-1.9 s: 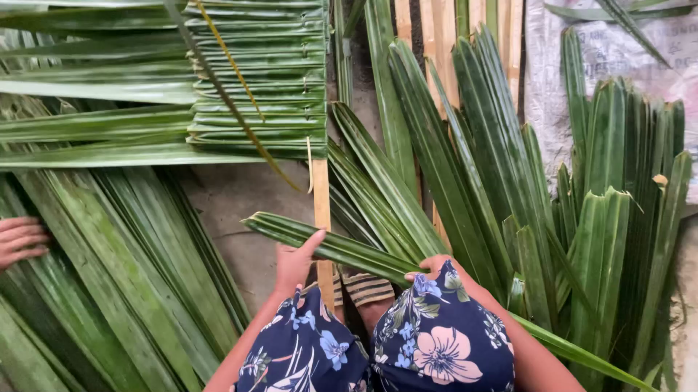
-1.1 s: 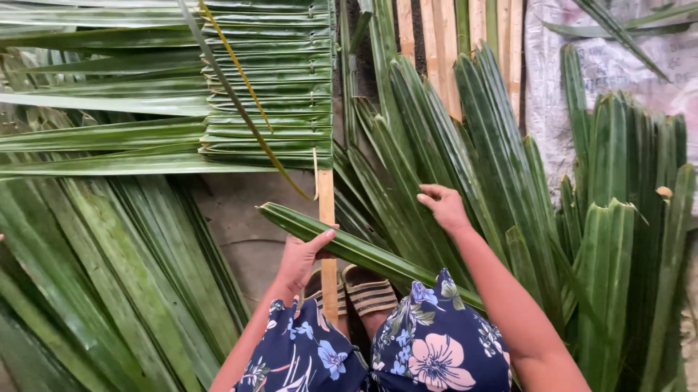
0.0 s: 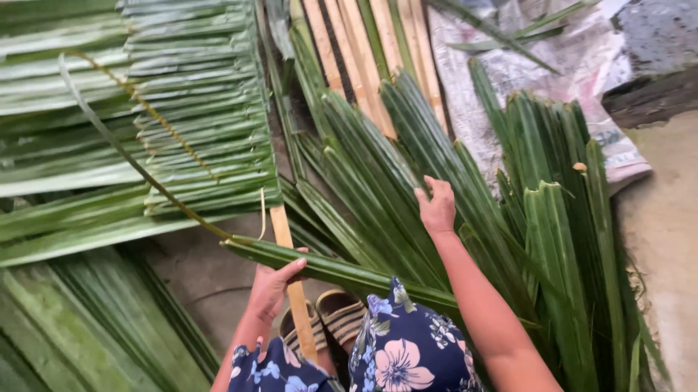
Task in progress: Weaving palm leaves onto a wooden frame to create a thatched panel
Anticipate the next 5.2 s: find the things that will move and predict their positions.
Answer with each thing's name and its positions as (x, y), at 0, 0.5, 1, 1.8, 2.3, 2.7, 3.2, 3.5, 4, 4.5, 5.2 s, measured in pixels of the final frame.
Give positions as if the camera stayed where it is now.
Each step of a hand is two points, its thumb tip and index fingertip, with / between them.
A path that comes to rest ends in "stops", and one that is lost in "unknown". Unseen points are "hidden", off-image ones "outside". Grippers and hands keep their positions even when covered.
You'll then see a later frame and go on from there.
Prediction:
long green palm leaf: (344, 273) (347, 274) (347, 269) (322, 268) (311, 269) (294, 265) (299, 260) (292, 261) (272, 263) (290, 228) (287, 224)
long green palm leaf: (483, 194) (483, 194) (505, 202) (454, 230) (309, 253) (292, 261) (294, 255) (287, 259) (259, 250) (280, 215) (278, 208)
left hand: (309, 262)/(303, 251) (307, 262)/(307, 253) (308, 257)/(309, 250) (311, 256)/(307, 251) (286, 263)/(283, 264) (283, 252)/(280, 250) (285, 248)/(281, 246) (281, 247)/(274, 249) (218, 255)/(209, 258) (238, 227)/(233, 240) (234, 222)/(226, 245)
right hand: (417, 190)/(425, 177) (486, 188)/(499, 180) (491, 192)/(495, 190) (399, 211)/(402, 205) (309, 249)/(311, 241) (290, 254)/(294, 245) (286, 246)/(291, 238) (281, 246)/(290, 238) (315, 253)/(317, 249) (323, 213)/(324, 210) (293, 216)/(290, 207)

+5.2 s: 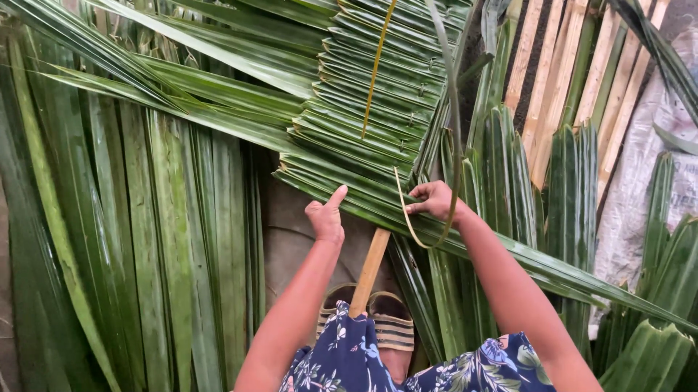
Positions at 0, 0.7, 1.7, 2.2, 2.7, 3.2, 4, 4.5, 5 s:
long green palm leaf: (393, 219) (393, 224) (393, 219) (392, 218) (385, 218) (365, 214) (339, 201) (320, 202) (322, 198)
long green palm leaf: (401, 203) (400, 207) (407, 205) (405, 206) (402, 204) (374, 193) (345, 183) (328, 183) (330, 181)
left hand: (347, 189)/(328, 205) (381, 200)/(366, 192) (382, 197)/(367, 190) (382, 200)/(367, 192) (383, 197)/(370, 194) (386, 196)/(372, 196) (299, 187)/(322, 172) (355, 213)/(355, 211) (380, 194)/(363, 185)
right hand: (401, 214)/(402, 203) (404, 217)/(406, 207) (407, 228)/(415, 210) (409, 225)/(413, 208) (385, 205)/(389, 207) (387, 201)/(389, 207) (384, 199)/(387, 191) (379, 201)/(382, 197) (388, 195)/(387, 196)

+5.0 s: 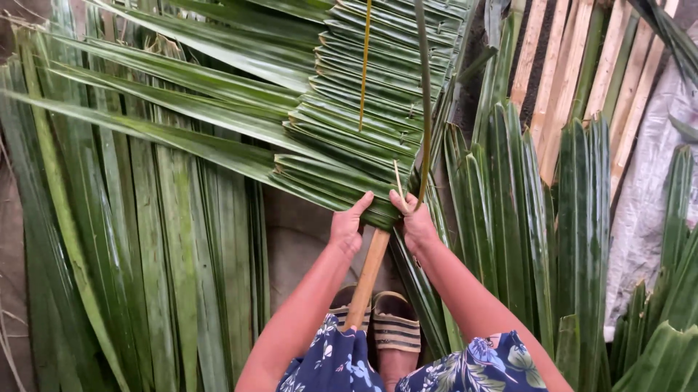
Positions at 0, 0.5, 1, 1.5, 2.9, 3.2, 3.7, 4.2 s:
right hand: (389, 190)/(388, 191) (386, 180)/(405, 175) (402, 173)/(413, 177) (394, 195)/(397, 192) (384, 180)/(400, 174) (393, 190)/(398, 182) (397, 187)/(403, 184) (393, 233)/(404, 210)

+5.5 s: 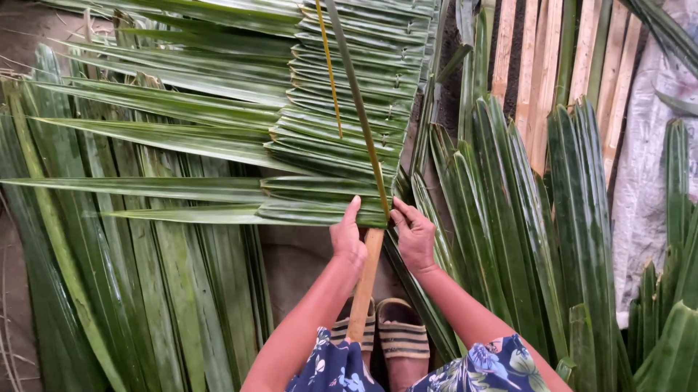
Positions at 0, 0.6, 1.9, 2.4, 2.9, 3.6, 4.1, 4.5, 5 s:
long green palm leaf: (305, 215) (299, 206) (304, 195) (304, 198) (304, 194) (297, 191) (295, 190) stops
long green palm leaf: (311, 189) (308, 181) (310, 179) (311, 181) (311, 179) (302, 174) (299, 174) (295, 172) (293, 173)
thatched palm panel on a wooden slat: (349, 98) (346, 99) (347, 101) (345, 102) (346, 100) (345, 95) (337, 88) stops
left hand: (361, 190)/(351, 200) (358, 191)/(349, 197) (366, 187)/(354, 193) (365, 190)/(356, 200) (374, 193)/(360, 199) (367, 183)/(354, 183) (359, 184)/(348, 187) (359, 182)/(346, 182) (356, 180)/(352, 184)
right hand: (394, 211)/(395, 197) (393, 210)/(395, 198) (391, 195)/(393, 193) (381, 227)/(385, 220) (381, 220)/(385, 211) (369, 190)/(371, 187) (359, 181)/(366, 180) (359, 182)/(364, 181) (354, 181)/(360, 177)

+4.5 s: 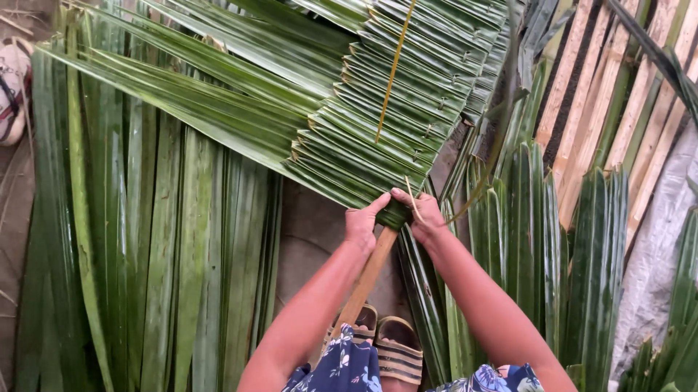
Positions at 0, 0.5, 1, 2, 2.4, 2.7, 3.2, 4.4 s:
thin yellow-green stitching strip: (510, 98) (510, 98) (510, 98) (516, 47) (430, 148) (367, 263) (335, 311) (310, 316)
thatched palm panel on a wooden slat: (398, 96) (397, 96) (396, 93) (405, 81) (402, 81) (403, 87) stops
right hand: (390, 192)/(394, 192) (386, 190)/(391, 188) (399, 186)/(403, 195) (372, 138)/(375, 133) (432, 146)/(436, 148) (413, 186)/(416, 186) (403, 186)/(404, 185) (404, 188)/(405, 186)

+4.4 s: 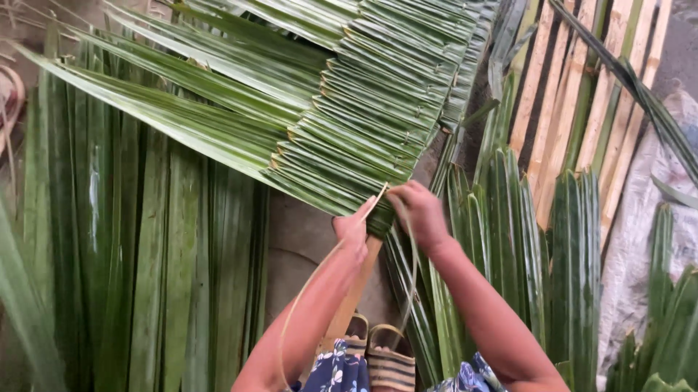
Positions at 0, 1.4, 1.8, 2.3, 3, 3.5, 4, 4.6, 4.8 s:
long green palm leaf: (309, 189) (305, 191) (306, 191) (306, 189) (305, 193) (299, 191) (292, 192) (302, 191) (297, 191)
long green palm leaf: (316, 173) (313, 176) (314, 175) (314, 174) (312, 176) (306, 175) stops
thin yellow-green stitching strip: (292, 316) (353, 224) (355, 240) (370, 226) (375, 210) (371, 327) (426, 174) (340, 240) (345, 252)
thatched palm panel on a wooden slat: (380, 100) (379, 110) (379, 111) (381, 110) (381, 105) (375, 85) stops
left hand: (378, 199)/(363, 203) (385, 179)/(366, 203) (380, 189)/(368, 212) (389, 189)/(377, 215) (374, 199)/(369, 209) (364, 198)/(348, 220) (353, 193)/(341, 202) (351, 193)/(338, 196) (351, 192)/(338, 194)
right hand: (387, 196)/(388, 194) (377, 202)/(374, 211) (374, 198)/(370, 211) (373, 205)/(373, 212) (379, 209)/(374, 211) (444, 305)/(439, 300) (454, 96)/(454, 104) (327, 175)/(329, 172) (330, 177)/(330, 173)

